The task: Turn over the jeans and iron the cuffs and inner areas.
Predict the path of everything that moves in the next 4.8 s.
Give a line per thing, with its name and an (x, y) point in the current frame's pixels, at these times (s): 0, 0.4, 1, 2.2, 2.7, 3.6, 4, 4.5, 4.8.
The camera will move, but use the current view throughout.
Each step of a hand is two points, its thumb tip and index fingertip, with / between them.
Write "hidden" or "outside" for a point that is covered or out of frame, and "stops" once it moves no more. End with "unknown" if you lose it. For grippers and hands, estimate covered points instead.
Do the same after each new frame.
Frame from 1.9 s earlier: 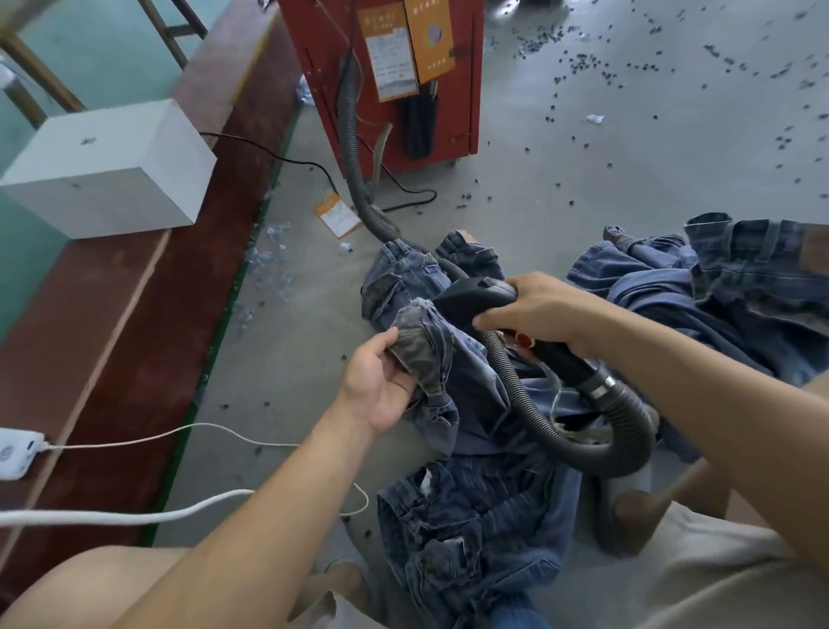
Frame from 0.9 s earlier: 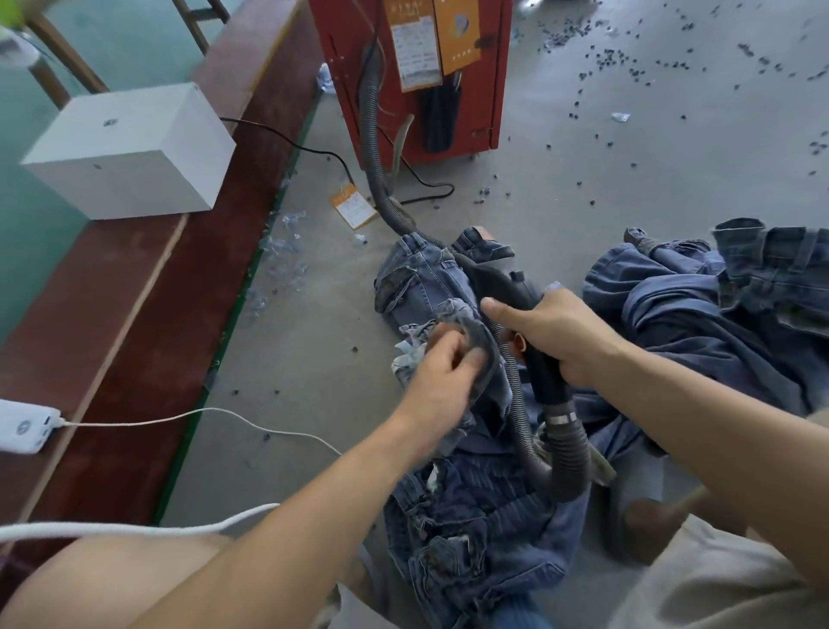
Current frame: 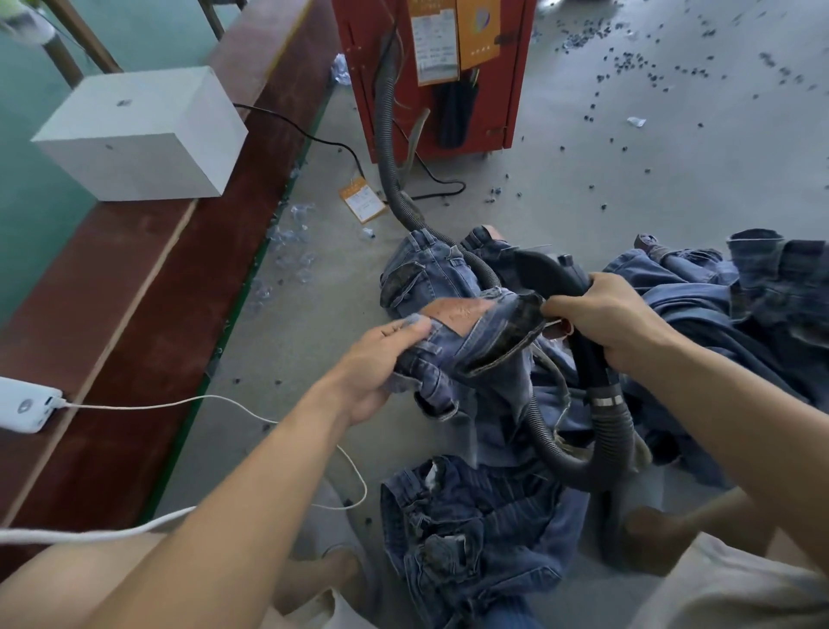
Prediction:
black handheld trimmer with hose: (560, 278) (547, 273) (484, 320) (510, 310) (528, 268) (560, 246) (532, 258) (483, 308) (526, 281)
blue jeans with camouflage trim: (482, 363) (455, 391) (457, 398) (460, 397) (459, 389) (481, 374) (462, 385) (472, 389) (465, 378)
left hand: (432, 323)/(443, 332) (397, 310)/(423, 307) (421, 300)/(470, 312) (405, 287)/(461, 303) (389, 284)/(442, 302) (436, 344)/(456, 360) (408, 311)/(448, 331) (413, 302)/(453, 323) (399, 285)/(440, 312)
right hand: (544, 312)/(548, 309) (540, 300)/(555, 305) (484, 349)/(508, 341) (508, 338)/(523, 328) (511, 295)/(534, 304) (537, 280)/(538, 284) (524, 288)/(538, 280) (484, 340)/(499, 327) (522, 311)/(538, 313)

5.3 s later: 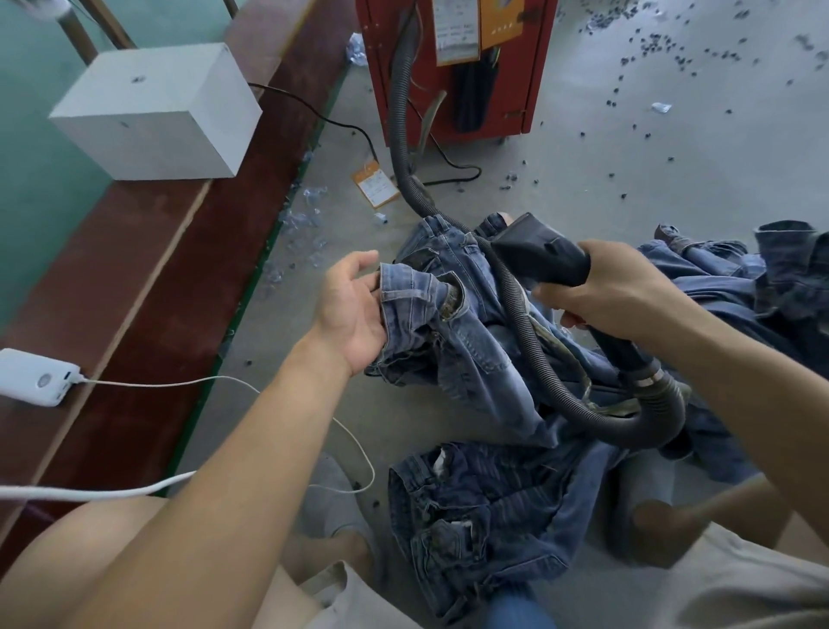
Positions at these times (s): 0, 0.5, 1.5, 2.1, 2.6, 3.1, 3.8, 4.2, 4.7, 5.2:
black handheld trimmer with hose: (547, 255) (549, 217) (529, 296) (544, 303) (548, 297) (542, 300) (506, 363) (535, 290) (549, 263) (546, 313)
blue jeans with camouflage trim: (477, 357) (482, 429) (463, 418) (470, 366) (474, 421) (469, 411) (497, 400) (495, 391) (468, 328) (501, 255)
blue jeans with camouflage trim: (492, 516) (492, 516) (492, 516) (492, 516) (492, 516) (492, 516) (492, 516) (492, 516) (492, 516) (504, 490)
left hand: (383, 256)/(419, 276) (378, 461)/(361, 462) (377, 415)/(392, 410) (375, 305)/(385, 302) (397, 480)/(395, 476) (380, 452)/(395, 432) (447, 425)/(478, 405) (454, 414)/(468, 407) (423, 239)/(424, 241) (441, 488)/(427, 493)
right hand: (535, 289)/(550, 284) (554, 249)/(553, 212) (538, 318)/(534, 292) (554, 320)/(553, 299) (557, 313)/(554, 292) (548, 318)/(549, 297) (526, 370)/(504, 350) (535, 316)/(545, 297) (554, 292)/(568, 276) (557, 334)/(555, 312)

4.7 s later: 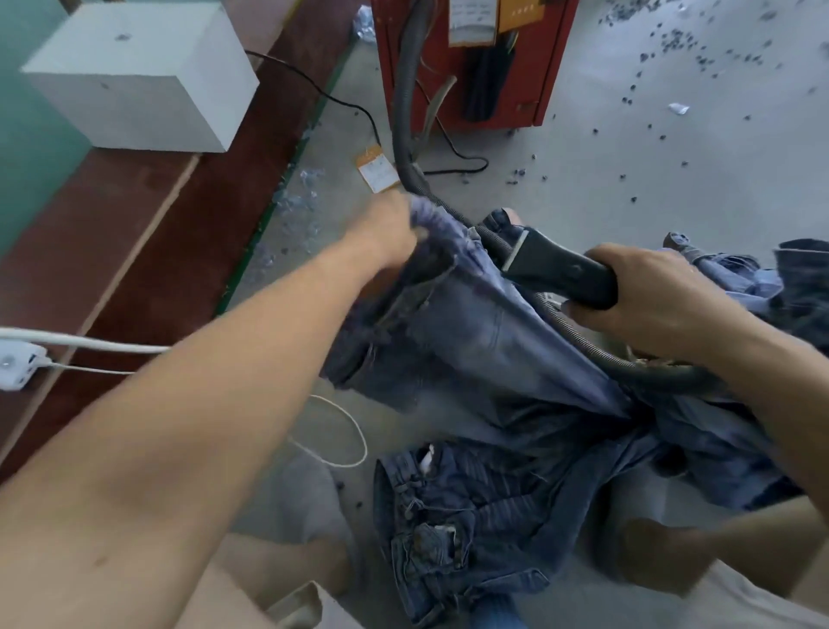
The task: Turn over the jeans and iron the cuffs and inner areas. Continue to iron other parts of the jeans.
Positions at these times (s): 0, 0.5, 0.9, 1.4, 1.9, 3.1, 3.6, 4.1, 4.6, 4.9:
black handheld trimmer with hose: (563, 271) (554, 324) (560, 315) (609, 320) (579, 338) (546, 354) (519, 343) (490, 323) (521, 289) (512, 314)
blue jeans with camouflage trim: (473, 344) (522, 259) stops
blue jeans with camouflage trim: (482, 521) (495, 505) (503, 430) (583, 425) (540, 371) (543, 388) (527, 407) (527, 420) (533, 412) (525, 412)
left hand: (426, 233)/(427, 236) (428, 493)/(413, 496) (416, 400)/(417, 395) (398, 323)/(406, 325) (391, 323)/(404, 316) (405, 350)/(414, 331) (422, 370)/(434, 340) (448, 382)/(464, 363) (451, 380)/(467, 352) (446, 383)/(463, 360)
right hand: (566, 303)/(583, 287) (565, 348)/(564, 324) (572, 340)/(574, 319) (620, 350)/(619, 323) (619, 342)/(596, 327) (565, 357)/(557, 345) (526, 361)/(521, 333) (496, 350)/(498, 323) (523, 317)/(532, 295) (515, 334)/(523, 316)

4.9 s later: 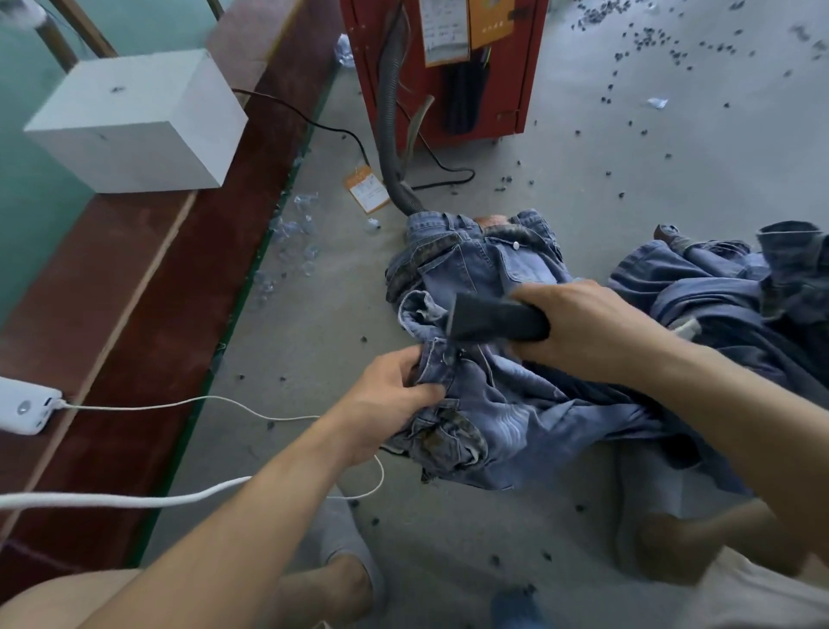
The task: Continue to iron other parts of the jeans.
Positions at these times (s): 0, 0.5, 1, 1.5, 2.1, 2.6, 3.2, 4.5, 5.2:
black handheld trimmer with hose: (500, 320) (507, 293) (523, 340) (525, 370) (475, 402) (465, 425) (541, 305) (527, 364) (536, 329)
blue jeans with camouflage trim: (503, 415) (500, 413) (494, 425) (483, 425) (461, 453) (456, 470) (484, 407) (490, 425) (487, 419)
left hand: (443, 393)/(458, 369) (435, 405)/(456, 378) (462, 372)/(457, 385) (408, 352)/(439, 362) (417, 344)/(458, 356) (438, 341)/(487, 356) (398, 349)/(446, 351) (393, 396)/(420, 368) (391, 384)/(421, 378)
right hand: (505, 339)/(511, 321) (509, 320)/(519, 301) (536, 356)/(524, 330) (552, 375)/(521, 353) (495, 416)/(466, 382) (488, 440)/(452, 402) (557, 329)/(535, 290) (540, 370)/(516, 346) (552, 342)/(527, 312)

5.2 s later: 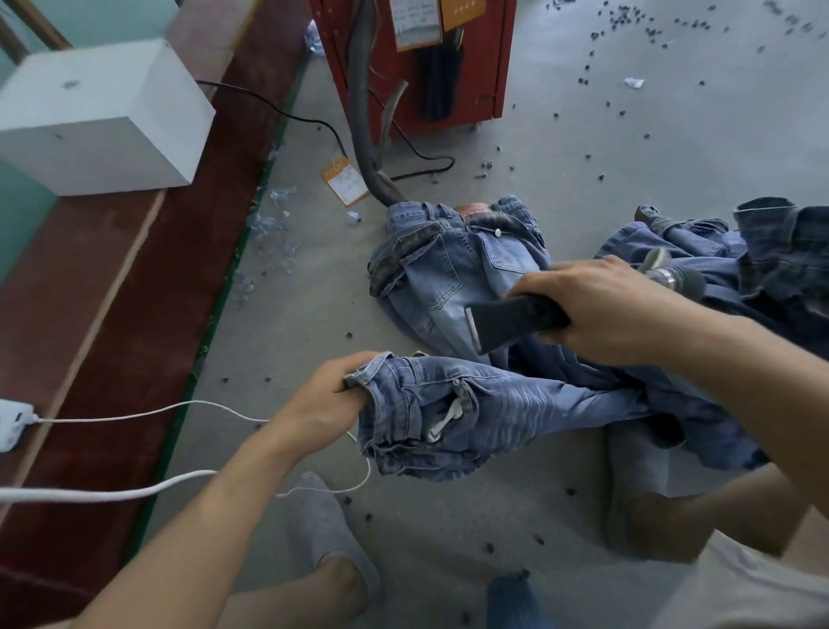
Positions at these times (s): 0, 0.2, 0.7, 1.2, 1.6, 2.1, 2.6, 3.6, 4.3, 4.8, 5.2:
black handheld trimmer with hose: (518, 319) (457, 357) (487, 340) (474, 356) (481, 360) (520, 306) (517, 278) (510, 319) (522, 308) (487, 350) (473, 359)
blue jeans with camouflage trim: (473, 412) (467, 424) (491, 407) (494, 416) (497, 418) (493, 399) (491, 409) (471, 401) (490, 424) (492, 424) (493, 431)
left hand: (374, 381)/(404, 374) (399, 380)/(424, 367) (441, 378)/(442, 358) (436, 384)/(461, 373) (445, 389)/(463, 378) (426, 389)/(445, 353) (399, 370)/(443, 354) (418, 430)/(452, 364) (437, 375)/(447, 372) (423, 431)/(455, 376) (434, 436)/(472, 375)
right hand: (535, 331)/(509, 303) (470, 365)/(447, 332) (497, 360)/(481, 328) (490, 372)/(468, 343) (497, 376)/(471, 344) (528, 332)/(505, 295) (518, 312)/(509, 270) (514, 352)/(496, 307) (523, 335)/(530, 307) (495, 371)/(486, 340) (482, 383)/(474, 349)

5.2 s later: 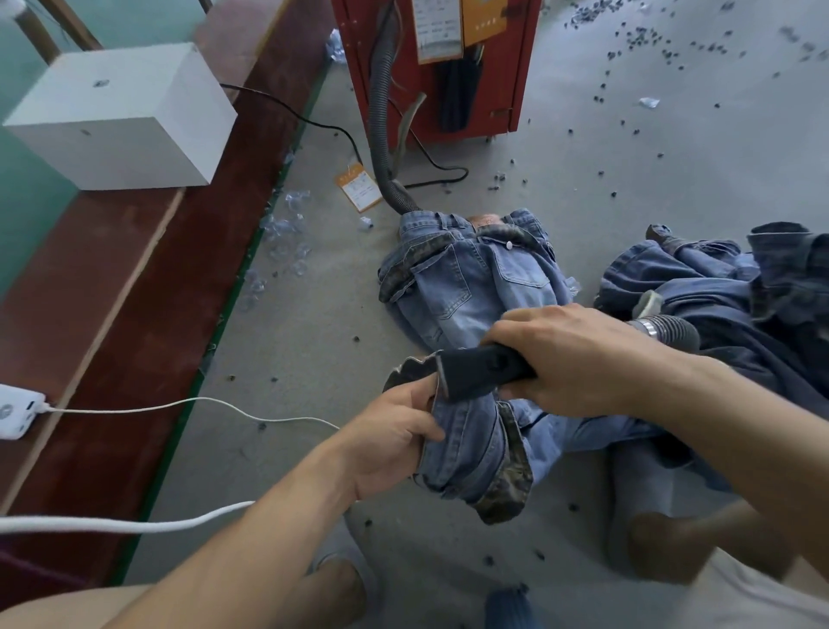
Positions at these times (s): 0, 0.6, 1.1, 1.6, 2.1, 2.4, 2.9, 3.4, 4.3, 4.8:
black handheld trimmer with hose: (486, 368) (516, 304) (498, 378) (481, 366) (486, 335) (508, 378) (500, 374) (485, 370) (521, 334) (502, 334)
left hand: (443, 443)/(483, 385) (438, 398)/(468, 390) (435, 378)/(463, 372) (446, 416)/(468, 386) (439, 422)/(463, 387) (421, 418)/(445, 376) (419, 422)/(442, 378) (436, 424)/(463, 403) (452, 413)/(456, 384) (429, 443)/(484, 387)
right hand: (494, 392)/(487, 359) (519, 332)/(519, 305) (511, 396)/(493, 366) (486, 390)/(472, 354) (493, 363)/(478, 325) (530, 389)/(504, 366) (518, 392)/(496, 365) (494, 392)/(475, 357) (526, 362)/(506, 325) (510, 363)/(492, 330)

